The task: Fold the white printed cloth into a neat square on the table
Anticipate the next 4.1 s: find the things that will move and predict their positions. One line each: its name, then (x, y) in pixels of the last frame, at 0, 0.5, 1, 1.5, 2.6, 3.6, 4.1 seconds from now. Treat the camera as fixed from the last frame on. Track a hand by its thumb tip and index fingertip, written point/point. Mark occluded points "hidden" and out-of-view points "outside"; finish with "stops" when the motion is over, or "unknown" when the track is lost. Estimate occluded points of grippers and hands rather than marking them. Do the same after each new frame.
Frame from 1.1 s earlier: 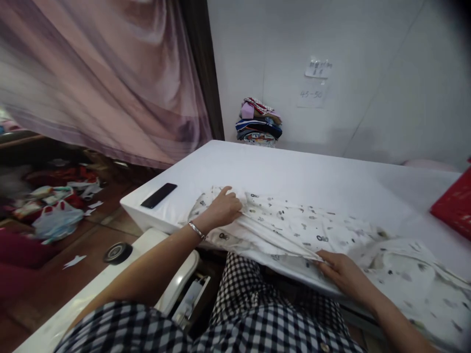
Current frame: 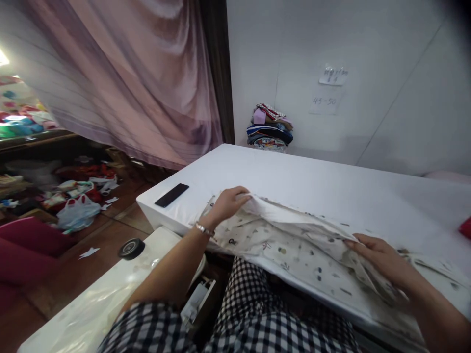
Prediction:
left hand: (248, 204)/(249, 203) (258, 197)/(261, 196) (260, 206)/(263, 207) (253, 202)/(249, 209) (265, 197)/(260, 196) (257, 194)/(257, 186) (251, 164)/(252, 161)
right hand: (347, 243)/(341, 243) (336, 245)/(337, 254) (337, 243)/(332, 251) (336, 246)/(330, 245) (336, 244)/(329, 247) (337, 247)/(332, 252) unknown

